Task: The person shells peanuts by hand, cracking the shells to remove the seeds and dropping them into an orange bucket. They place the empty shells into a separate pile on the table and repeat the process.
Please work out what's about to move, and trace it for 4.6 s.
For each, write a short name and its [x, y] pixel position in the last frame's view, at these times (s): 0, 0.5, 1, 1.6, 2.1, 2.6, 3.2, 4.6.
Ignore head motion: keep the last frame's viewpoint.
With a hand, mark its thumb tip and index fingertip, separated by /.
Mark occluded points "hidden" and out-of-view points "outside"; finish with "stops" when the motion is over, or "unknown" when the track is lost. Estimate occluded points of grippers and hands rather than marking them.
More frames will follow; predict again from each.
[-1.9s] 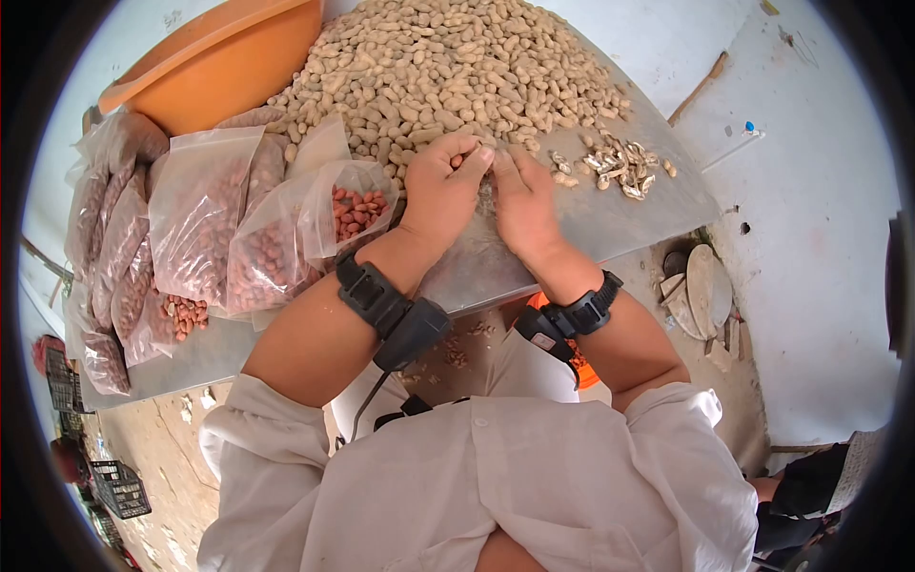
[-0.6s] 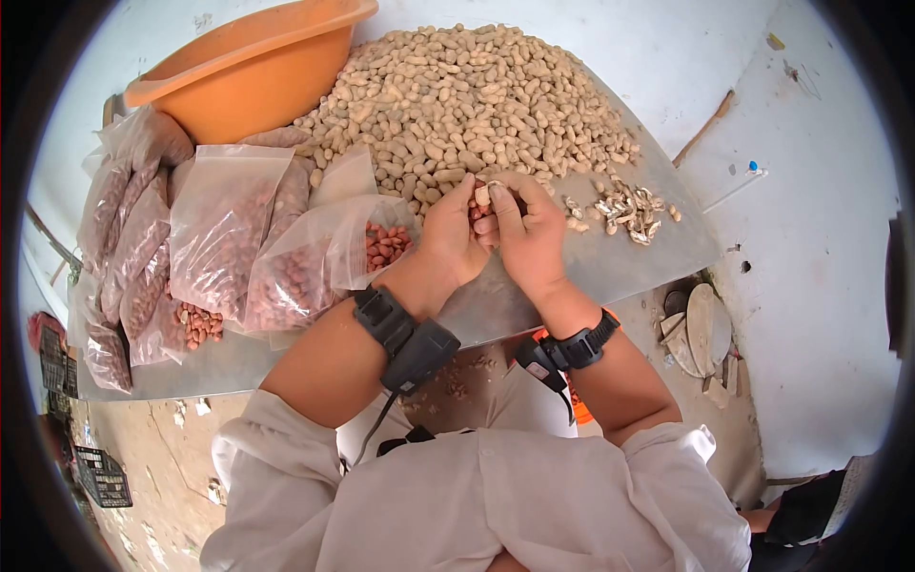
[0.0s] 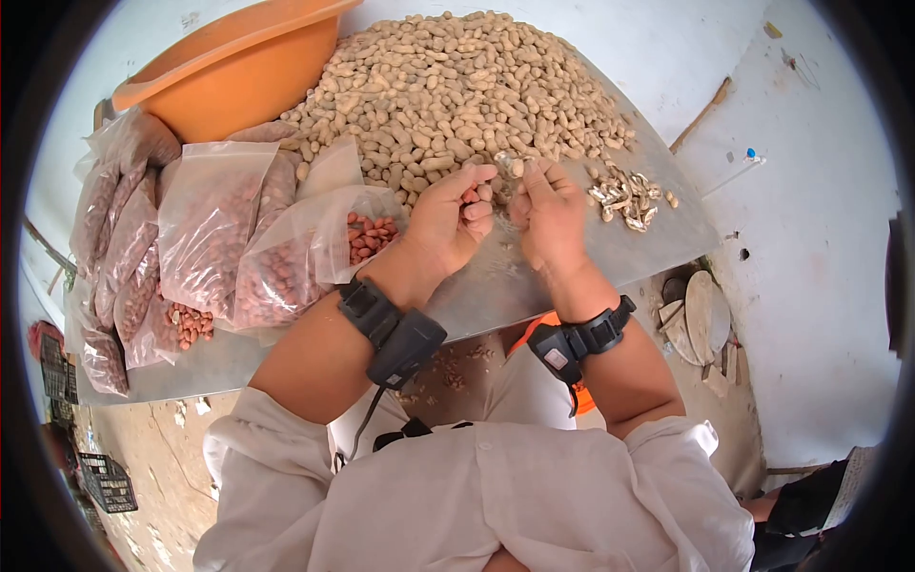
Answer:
peanut pod: [515, 169] [647, 173] hidden hidden hidden hidden hidden hidden
peanut pod: hidden hidden hidden [604, 158] [568, 172] [514, 190] stops
handful of red peanut kernels: [469, 197] hidden hidden hidden hidden hidden [492, 206] hidden
left hand: [469, 163]/[488, 172] [481, 168]/[495, 173] [486, 173]/[499, 173] [485, 174]/[496, 173] [497, 183]/[504, 177] [512, 196]/[511, 189] [516, 206]/[518, 206] [506, 193]/[517, 195]
right hand: [531, 161]/[518, 168] [651, 174]/[649, 165] [646, 179]/[640, 174] [618, 166]/[614, 153] [584, 172]/[580, 163] [521, 197]/[524, 187] [519, 204]/[514, 195] [518, 205]/[513, 186]

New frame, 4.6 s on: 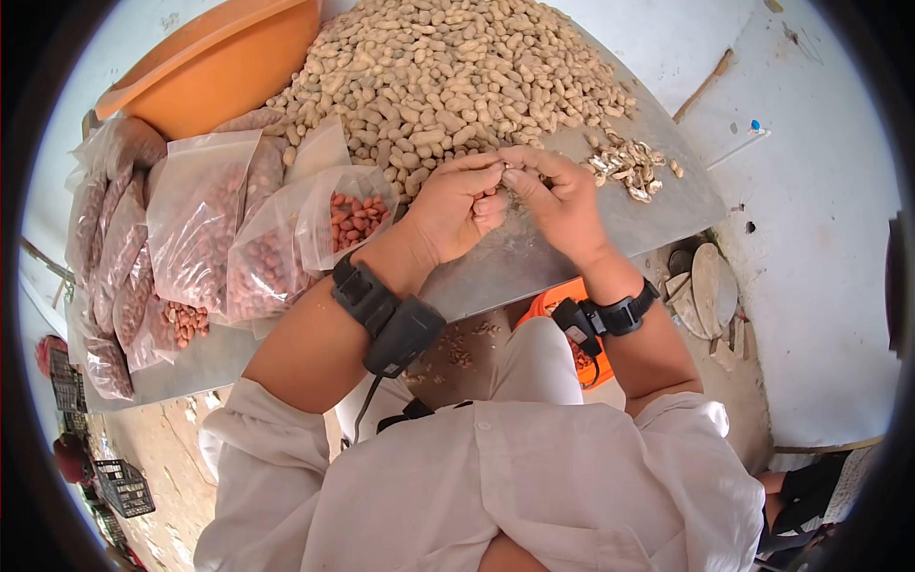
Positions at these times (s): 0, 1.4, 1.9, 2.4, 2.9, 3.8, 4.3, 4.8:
peanut pod: hidden hidden hidden [531, 154] [506, 164] [500, 152] [501, 152] [472, 153]
handful of red peanut kernels: hidden [473, 193] [474, 191] [482, 183] [488, 176] hidden hidden [468, 183]
left hand: [498, 164]/[510, 166] [483, 147]/[496, 162] [484, 148]/[501, 160] [499, 162]/[507, 151] [511, 178]/[512, 178] [493, 154]/[501, 158] [477, 143]/[492, 152] [463, 139]/[477, 157]
right hand: [512, 176]/[506, 156] [594, 123]/[595, 125] [565, 120]/[578, 121] [546, 149]/[534, 134] [514, 162]/[504, 161] [518, 150]/[502, 152] [525, 149]/[507, 144] [493, 167]/[477, 145]

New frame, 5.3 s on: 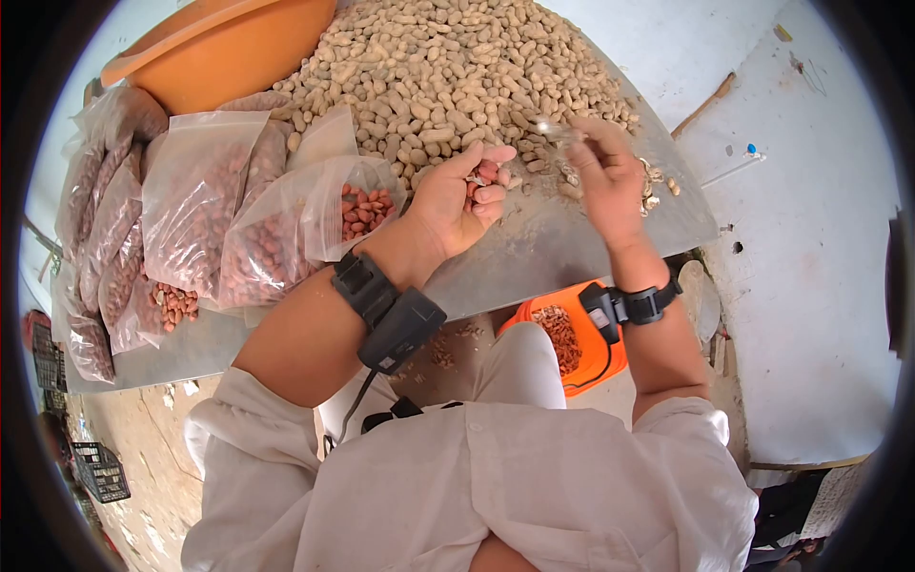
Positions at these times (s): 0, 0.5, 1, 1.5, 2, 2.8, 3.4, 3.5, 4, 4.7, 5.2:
handful of red peanut kernels: [482, 177] [479, 181] [468, 190] [464, 188] [464, 188] [473, 179] [441, 176] [435, 176] [404, 173] hidden hidden
left hand: [476, 143]/[509, 154] [469, 140]/[507, 156] [449, 138]/[501, 146] [446, 139]/[497, 150] [448, 140]/[486, 151] [480, 138]/[504, 146] [545, 208]/[542, 200] [546, 214]/[541, 194] [429, 334]/[436, 316] [410, 348]/[415, 327] [504, 185]/[519, 166]
right hand: [575, 145]/[572, 129] [563, 164]/[564, 145] [491, 186]/[483, 174] [486, 190]/[484, 183] [486, 187]/[485, 185] [654, 177]/[647, 175] [531, 191]/[508, 177] [523, 194]/[501, 177] [432, 127]/[393, 133] [472, 99]/[436, 107] [521, 181]/[515, 169]

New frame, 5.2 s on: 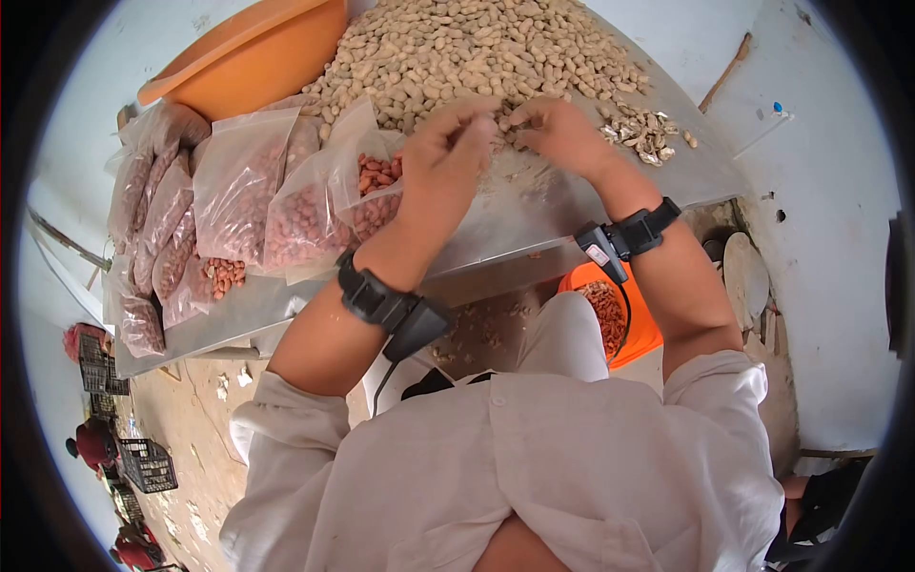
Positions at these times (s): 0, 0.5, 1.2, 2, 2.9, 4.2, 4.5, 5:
peanut pod: hidden hidden hidden hidden hidden hidden [537, 119] [518, 127]
left hand: [486, 127]/[499, 111] [465, 103]/[472, 86] [525, 131]/[535, 131] [507, 126]/[517, 138] [496, 126]/[508, 129] [488, 117]/[510, 119] [503, 123]/[512, 117] [519, 139]/[525, 135]
right hand: [522, 136]/[516, 127] [510, 127]/[500, 119] [516, 131]/[506, 135] [517, 140]/[512, 121] [520, 139]/[515, 120] [555, 142]/[543, 130] [547, 132]/[541, 122] [529, 131]/[523, 120]

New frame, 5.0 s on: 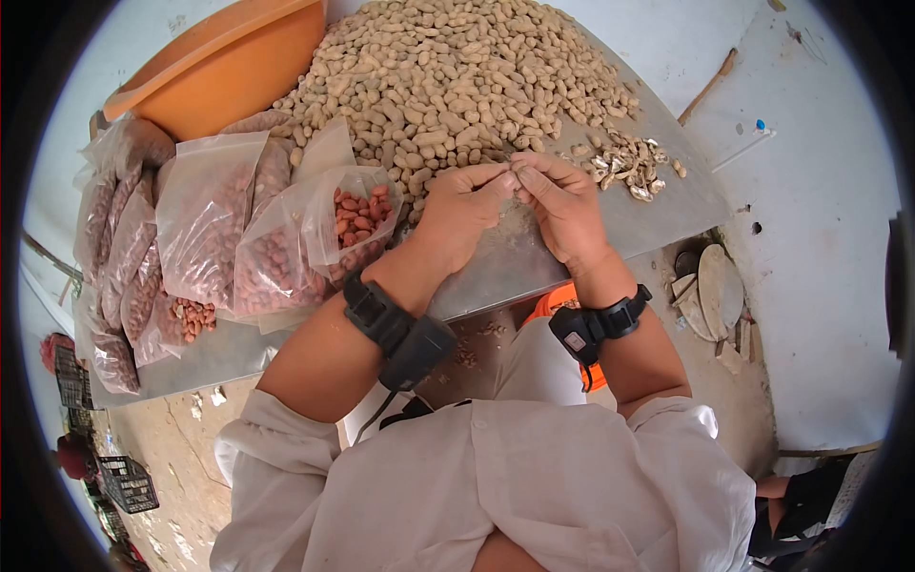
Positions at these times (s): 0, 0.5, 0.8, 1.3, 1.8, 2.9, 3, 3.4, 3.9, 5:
peanut pod: [512, 167] [513, 174] [517, 176] [515, 173] [517, 175] [576, 169] hidden hidden hidden hidden
left hand: [514, 182]/[518, 175] [517, 179]/[522, 171] [518, 184]/[521, 174] [516, 181]/[520, 182] [514, 172]/[515, 187] [493, 169]/[509, 167] [485, 164]/[499, 158] [481, 162]/[497, 157] [486, 162]/[498, 157] [515, 196]/[521, 199]
right hand: [525, 174]/[518, 159] [512, 188]/[508, 183] [515, 188]/[509, 185] [520, 181]/[512, 176] [524, 182]/[520, 178] [568, 172]/[563, 157] [600, 162]/[591, 144] [549, 167]/[537, 151] [542, 163]/[534, 154] [506, 170]/[505, 193]

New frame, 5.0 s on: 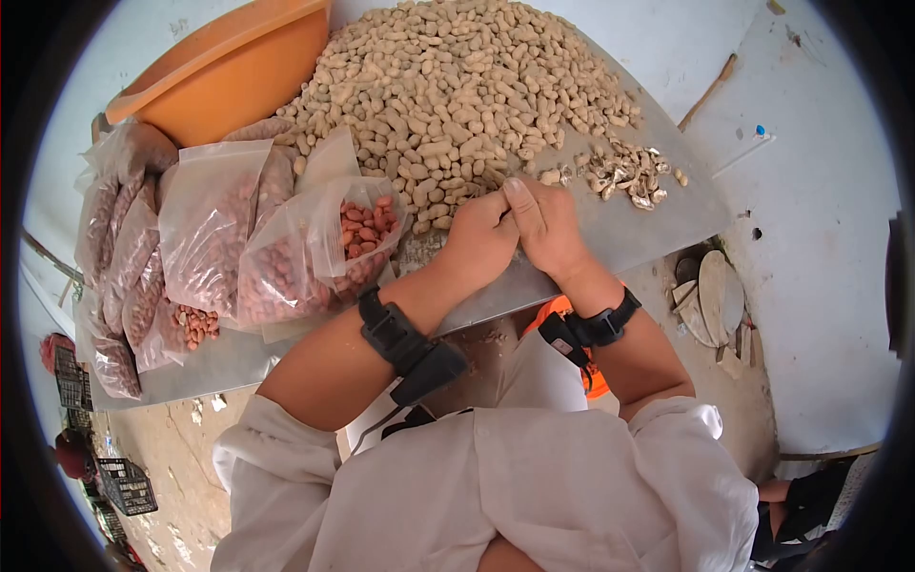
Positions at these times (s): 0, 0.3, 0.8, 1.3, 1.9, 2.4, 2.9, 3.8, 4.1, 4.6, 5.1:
peanut pod: hidden hidden hidden [504, 174] [491, 197] [488, 198] [498, 182] [531, 179] [527, 189] [525, 190] hidden
small handful of red peanut kernels: hidden hidden hidden hidden [481, 222] [480, 212] [479, 202] [471, 189] [481, 193] hidden hidden
left hand: [519, 208]/[525, 211] [522, 219]/[534, 217] [518, 200]/[520, 210] [495, 174]/[511, 185] [485, 180]/[497, 177] [481, 181]/[495, 177] [478, 171]/[496, 180] [511, 185]/[509, 177] [526, 194]/[524, 179] [523, 187]/[527, 180] [497, 189]/[496, 185]
right hand: [511, 183]/[509, 204] [514, 185]/[514, 204] [515, 173]/[492, 185] [521, 168]/[521, 170] [485, 207]/[483, 182] [494, 204]/[486, 186] [504, 197]/[500, 174] [543, 154]/[524, 147] [534, 167]/[507, 169] [534, 171]/[508, 171] [511, 183]/[492, 177]

